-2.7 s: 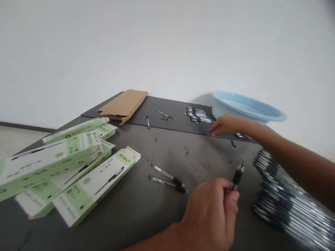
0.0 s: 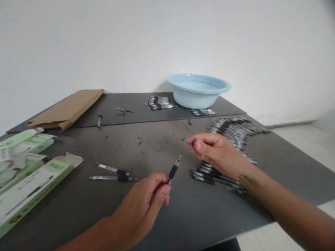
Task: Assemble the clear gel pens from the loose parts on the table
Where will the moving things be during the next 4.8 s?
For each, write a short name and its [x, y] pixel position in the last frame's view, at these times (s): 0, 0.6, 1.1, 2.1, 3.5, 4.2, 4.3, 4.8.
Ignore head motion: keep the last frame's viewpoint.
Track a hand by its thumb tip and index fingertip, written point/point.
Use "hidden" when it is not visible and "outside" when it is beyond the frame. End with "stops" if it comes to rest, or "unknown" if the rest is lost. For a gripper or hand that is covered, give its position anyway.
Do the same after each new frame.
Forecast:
clear gel pen with black grip: [169, 181] [168, 188] [169, 190] [172, 189] [171, 192] [171, 186] [172, 186] [173, 191]
silver cone pen tip: [189, 146] [192, 163] [193, 162] [188, 169] [173, 169] [175, 160] [175, 160] [178, 165]
left hand: [165, 186]/[167, 193] [167, 193]/[171, 198] [164, 197]/[170, 195] [169, 195]/[172, 195] [175, 193]/[177, 206] [174, 189]/[177, 201] [175, 190]/[179, 202] [177, 193]/[181, 212]
right hand: [192, 145]/[184, 146] [194, 167]/[188, 158] [195, 169]/[187, 151] [189, 177]/[182, 166] [173, 169]/[162, 170] [174, 165]/[166, 164] [175, 166]/[167, 164] [175, 172]/[166, 169]

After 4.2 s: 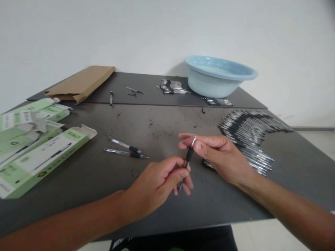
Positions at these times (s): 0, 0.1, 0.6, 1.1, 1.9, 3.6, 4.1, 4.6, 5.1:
clear gel pen with black grip: [186, 166] [186, 166] [187, 171] [186, 169] [186, 162] [160, 151] [148, 147] [153, 140] [154, 141]
silver cone pen tip: [194, 141] [194, 141] [195, 146] [197, 146] [197, 141] [172, 133] [161, 126] [162, 121] [163, 123]
left hand: [187, 169]/[189, 181] [187, 170]/[190, 182] [190, 174]/[192, 190] [190, 173]/[191, 189] [186, 168]/[188, 179] [161, 152]/[158, 166] [150, 145]/[151, 162] [153, 140]/[153, 156] [154, 140]/[154, 155]
right hand: [192, 146]/[183, 144] [192, 147]/[184, 144] [192, 152]/[181, 149] [193, 151]/[184, 149] [193, 145]/[188, 141] [160, 121]/[164, 119] [154, 103]/[157, 104] [201, 122]/[200, 122] [225, 134]/[221, 133]

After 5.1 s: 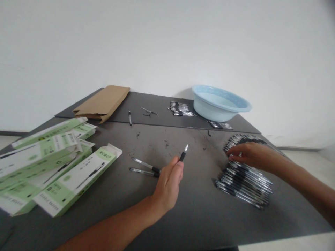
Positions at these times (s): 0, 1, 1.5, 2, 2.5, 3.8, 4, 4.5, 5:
clear gel pen with black grip: [179, 163] hidden hidden [185, 168] [184, 172] [196, 182] [196, 182] [194, 181] [194, 180]
silver cone pen tip: [186, 148] hidden hidden [196, 154] [195, 158] [209, 171] [210, 172] [207, 168] [208, 166]
silver cone pen tip: [168, 108] [168, 108] [176, 114] [189, 123] [219, 145] [224, 166] [223, 168] [220, 158] hidden
right hand: [232, 157]/[228, 156] [168, 109]/[168, 107] unknown

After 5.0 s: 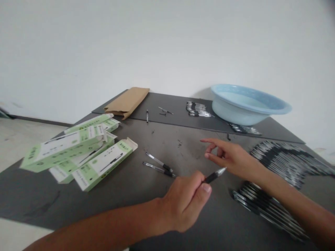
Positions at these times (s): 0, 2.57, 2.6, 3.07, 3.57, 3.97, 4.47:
clear gel pen with black grip: [204, 183] hidden hidden hidden [203, 173] [201, 174] [207, 187]
silver cone pen tip: [222, 170] hidden hidden hidden [219, 162] [217, 163] [223, 178]
clear pen cap with black clip: [164, 111] [164, 111] [164, 111] [166, 111] [183, 122] [228, 149] [250, 174]
thin ink refill: [165, 109] [165, 109] [165, 109] [166, 107] [167, 103] [181, 101] [181, 101]
right hand: [207, 153]/[200, 141] [163, 112]/[164, 110] [163, 112]/[164, 109] [166, 113]/[166, 111] [170, 104]/[171, 106] [231, 146]/[217, 139] [244, 175]/[247, 168]

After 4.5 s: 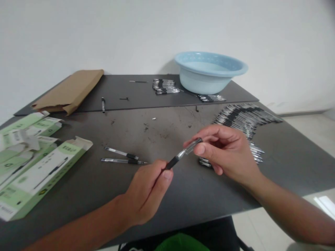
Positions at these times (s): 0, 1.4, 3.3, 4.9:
clear gel pen with black grip: [165, 169] [165, 169] [162, 94] hidden
left hand: [169, 171]/[171, 181] [170, 172]/[171, 182] [168, 167]/[178, 170] [38, 111]/[39, 109]
right hand: [189, 148]/[193, 139] [185, 156]/[193, 162] [164, 96]/[164, 93] [135, 126]/[135, 123]

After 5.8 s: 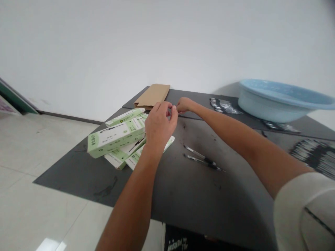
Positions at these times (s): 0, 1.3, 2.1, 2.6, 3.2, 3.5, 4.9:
silver cone pen tip: [218, 131] [218, 131] [219, 131] [220, 131] [236, 134] [254, 136] hidden
clear pen barrel with black grip: hidden [185, 114] [193, 126] [192, 121] [188, 129] [203, 139] [192, 142]
left hand: [172, 108]/[173, 109] [200, 122]/[198, 123] [206, 129]/[206, 128] [206, 129]/[208, 121] [218, 132]/[212, 124] [235, 145]/[223, 152] [256, 163]/[224, 161]
right hand: [171, 109]/[173, 107] [287, 144]/[277, 141] [216, 133]/[214, 129] [222, 134]/[220, 132] [219, 132]/[221, 131] [257, 139]/[243, 132] [295, 149]/[281, 137]

